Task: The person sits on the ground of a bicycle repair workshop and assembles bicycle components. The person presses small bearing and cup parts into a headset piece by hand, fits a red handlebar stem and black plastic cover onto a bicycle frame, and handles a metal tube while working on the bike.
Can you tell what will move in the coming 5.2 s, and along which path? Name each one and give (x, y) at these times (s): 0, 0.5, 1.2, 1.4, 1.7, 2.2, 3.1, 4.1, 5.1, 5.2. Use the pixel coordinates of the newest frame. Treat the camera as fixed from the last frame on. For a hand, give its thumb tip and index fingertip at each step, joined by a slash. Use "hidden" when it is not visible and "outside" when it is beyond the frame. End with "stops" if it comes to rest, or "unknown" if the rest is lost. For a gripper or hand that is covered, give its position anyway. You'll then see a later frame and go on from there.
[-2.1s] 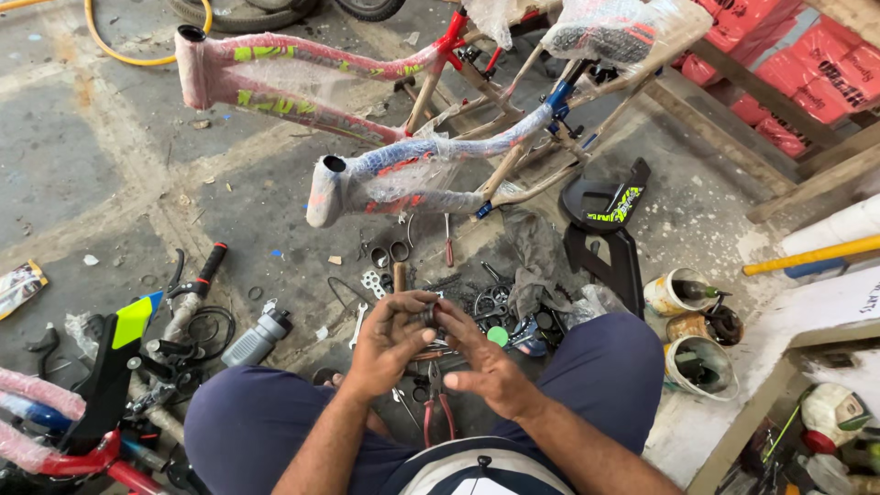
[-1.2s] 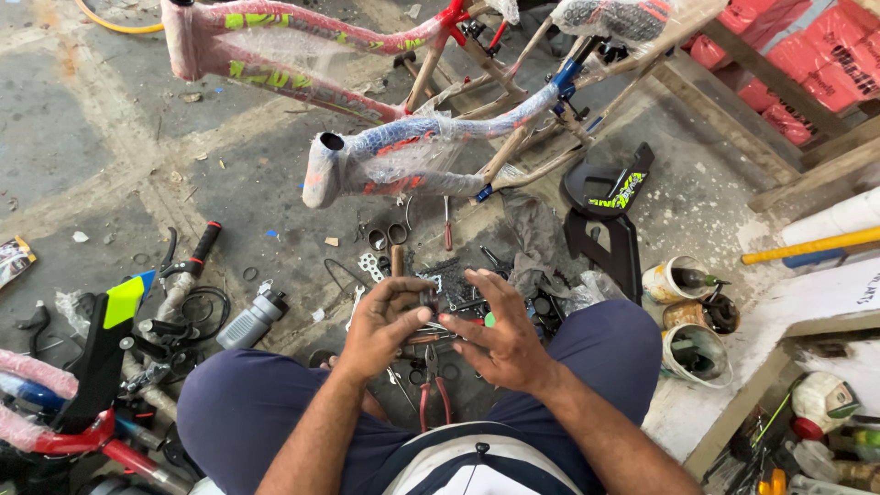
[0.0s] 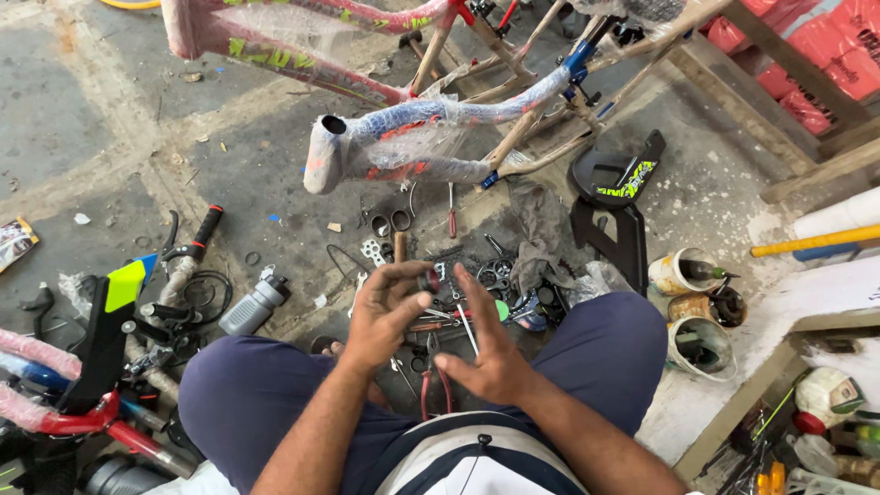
dark metal headset cup: (429, 282) (425, 264) (406, 231) (416, 233) (426, 226) (431, 225) (433, 237) (439, 252) (437, 282) (437, 281)
left hand: (425, 300)/(420, 269) (420, 275)/(419, 252) (403, 250)/(403, 215) (414, 250)/(417, 217) (421, 249)/(422, 231) (422, 235)/(428, 209) (425, 237)/(435, 222) (436, 259)/(437, 234) (419, 271)/(446, 270) (419, 267)/(448, 272)
right hand: (440, 358)/(461, 279) (435, 318)/(445, 266) (438, 287)/(443, 227) (434, 277)/(445, 219) (441, 292)/(449, 218) (441, 291)/(467, 212) (444, 275)/(449, 238) (526, 283)/(488, 240) (480, 349)/(499, 263) (463, 351)/(494, 269)

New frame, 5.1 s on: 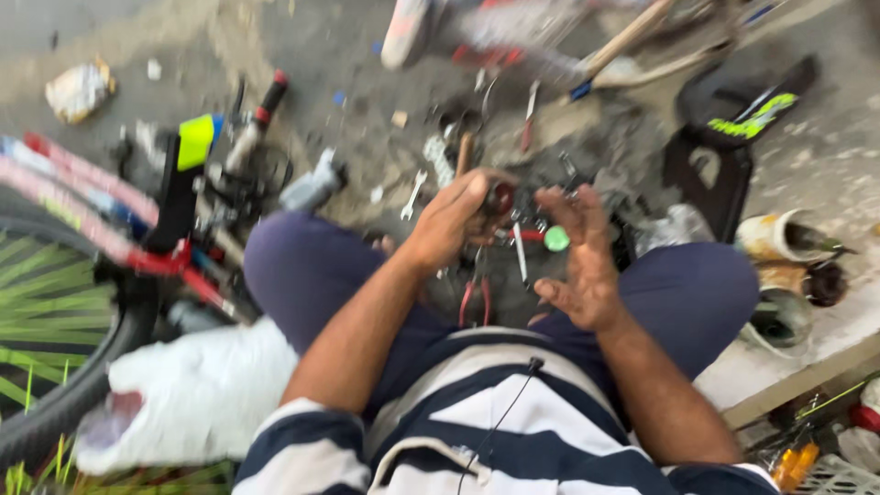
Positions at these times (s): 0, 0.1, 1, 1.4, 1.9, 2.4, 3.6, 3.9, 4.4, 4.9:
dark metal headset cup: (499, 198) (500, 198) (509, 172) (514, 163) (465, 145) hidden hidden hidden (436, 176) (436, 176)
dark metal headset cup: hidden hidden hidden hidden hidden hidden (575, 114) (599, 129) (560, 127) (552, 125)
left hand: (480, 181)/(512, 186) (481, 176)/(514, 188) (497, 174)/(515, 156) (509, 183)/(506, 139) (483, 146)/(468, 127) (461, 153)/(447, 133) (576, 114)/(573, 107) (591, 136)/(600, 109) (560, 142)/(560, 109) (545, 146)/(549, 108)
right hand: (537, 287)/(585, 187) (514, 285)/(578, 194) (498, 244)/(552, 163) (650, 208)/(588, 150) (553, 175)/(585, 116) (574, 154)/(597, 113) (606, 182)/(644, 131) (612, 214)/(689, 143) (545, 189)/(610, 132) (568, 189)/(573, 129)

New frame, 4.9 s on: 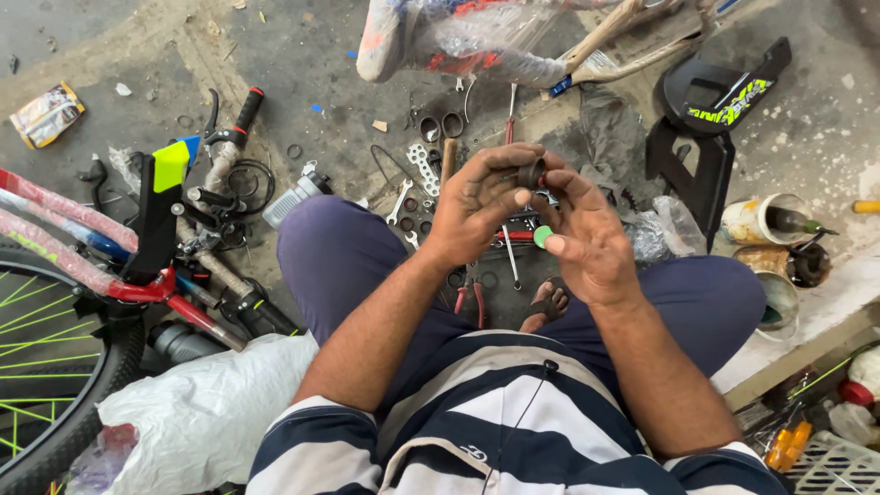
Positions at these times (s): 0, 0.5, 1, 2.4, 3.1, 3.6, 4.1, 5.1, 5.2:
dark metal headset cup: (531, 172) (530, 175) (523, 183) (493, 118) (490, 164) (472, 162) (456, 153) (442, 152) (445, 152)
small white jar of red grease: (543, 241) (543, 241) (543, 241) (513, 203) (494, 210) (486, 197) stops
green jar lid: (543, 237) (543, 237) (543, 237) (517, 198) (505, 217) (510, 206) (558, 208) (520, 256) (527, 232)
left hand: (525, 195)/(527, 153) (523, 199)/(527, 153) (522, 195)/(530, 167) (500, 130)/(498, 113) (495, 176)/(494, 150) (467, 167)/(469, 148) (431, 149)/(470, 153) (420, 154)/(454, 144) (423, 151)/(458, 145)
right hand: (553, 245)/(555, 177) (536, 234)/(549, 179) (555, 215)/(529, 194) (527, 191)/(555, 148) (532, 217)/(543, 174) (515, 239)/(555, 170) (541, 244)/(527, 213) (518, 291)/(519, 209) (507, 268)/(554, 190)

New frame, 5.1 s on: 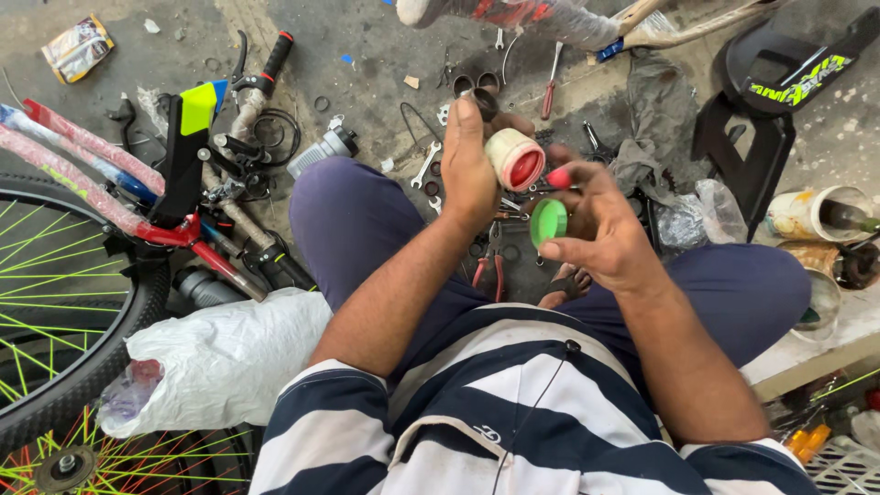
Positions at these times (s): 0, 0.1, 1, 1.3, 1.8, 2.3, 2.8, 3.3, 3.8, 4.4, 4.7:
dark metal headset cup: (483, 104) (485, 105) (526, 81) (564, 73) (582, 91) (569, 131) (573, 138) (566, 139) (569, 136) (566, 142) (571, 131)
small white jar of red grease: (514, 158) (515, 156) (563, 174) (583, 182) (575, 202) stops
green jar lid: (549, 223) (559, 199) (573, 169) (583, 176) (575, 198) stops
left hand: (460, 105)/(496, 97) (463, 103)/(499, 99) (518, 84)/(522, 71) (560, 86)/(556, 55) (573, 110)/(584, 70) (561, 147)/(577, 107) (561, 147)/(583, 115) (558, 163)/(569, 123) (559, 161)/(559, 120) (558, 160)/(567, 131) (561, 158)/(559, 119)
right hand: (549, 253)/(558, 170) (540, 230)/(599, 150) (548, 163)/(596, 86) (572, 166)/(605, 99) (618, 123)/(628, 91) (602, 162)/(585, 139) (577, 180)/(620, 126) (573, 204)/(628, 119) (556, 201)/(599, 153) (566, 198)/(632, 126) (577, 213)/(654, 115)

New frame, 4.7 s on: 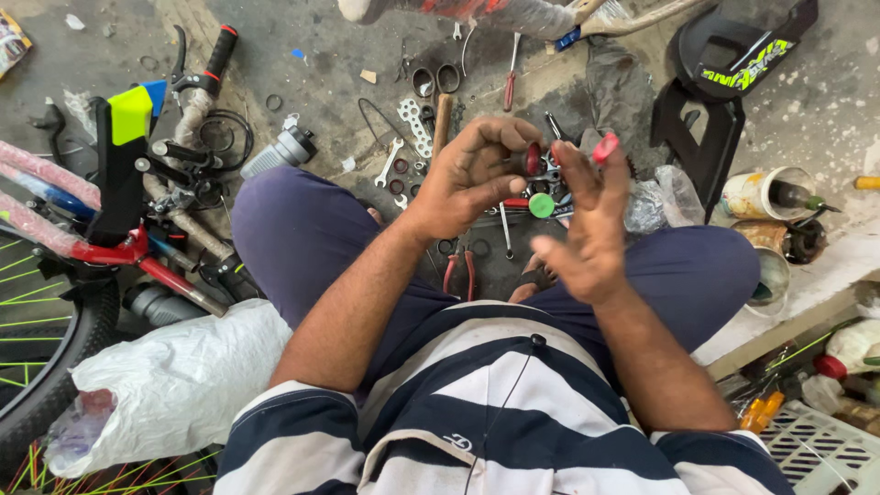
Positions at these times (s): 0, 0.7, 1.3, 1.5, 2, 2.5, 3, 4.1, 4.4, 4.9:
dark metal headset cup: (528, 159) (524, 164) (523, 172) (522, 174) (517, 167) (526, 165) (526, 174) (505, 172) (497, 173) (502, 184)
left hand: (520, 187)/(515, 148) (518, 187)/(522, 150) (519, 195)/(524, 157) (519, 195)/(527, 159) (514, 190)/(518, 154) (521, 190)/(523, 147) (515, 193)/(521, 165) (487, 145)/(508, 166) (484, 148)/(496, 165) (497, 160)/(509, 177)
right hand: (539, 242)/(610, 144) (523, 229)/(579, 156) (534, 216)/(541, 166) (537, 211)/(546, 172) (541, 203)/(528, 181) (534, 212)/(538, 175) (531, 223)/(567, 164) (499, 260)/(556, 177) (515, 227)/(534, 205) (507, 239)/(553, 177)

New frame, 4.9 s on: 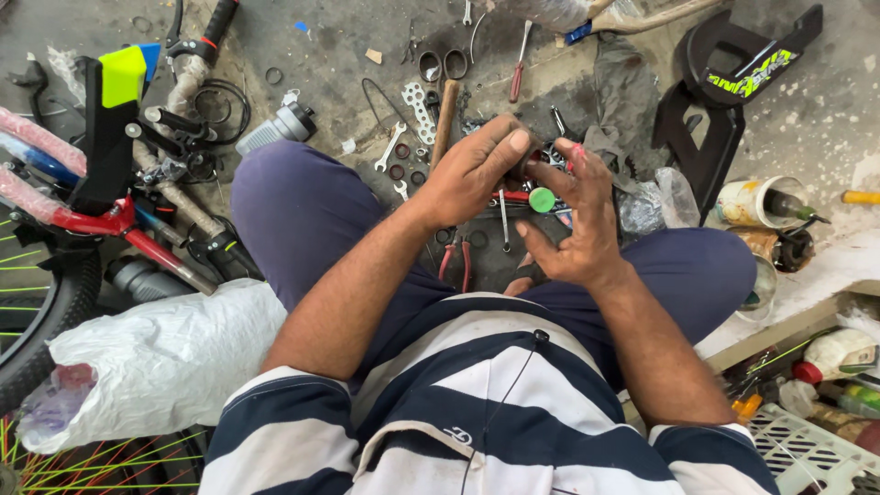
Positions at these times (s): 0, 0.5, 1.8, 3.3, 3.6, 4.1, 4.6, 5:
dark metal headset cup: (523, 164) (544, 145) (516, 161) (517, 110) (461, 114) (449, 120) (442, 109) (442, 109)
left hand: (520, 138)/(529, 158) (532, 158)/(549, 124) (513, 123)/(523, 155) (521, 136)/(517, 79) (473, 109)/(462, 97) (452, 118)/(447, 96) (458, 117)/(456, 116) (479, 111)/(460, 103)
right hand: (522, 222)/(580, 156) (656, 218)/(596, 149) (512, 231)/(589, 149) (645, 159)/(669, 85) (574, 142)/(635, 71) (581, 106)/(635, 42) (581, 107)/(634, 49) (594, 103)/(639, 41)

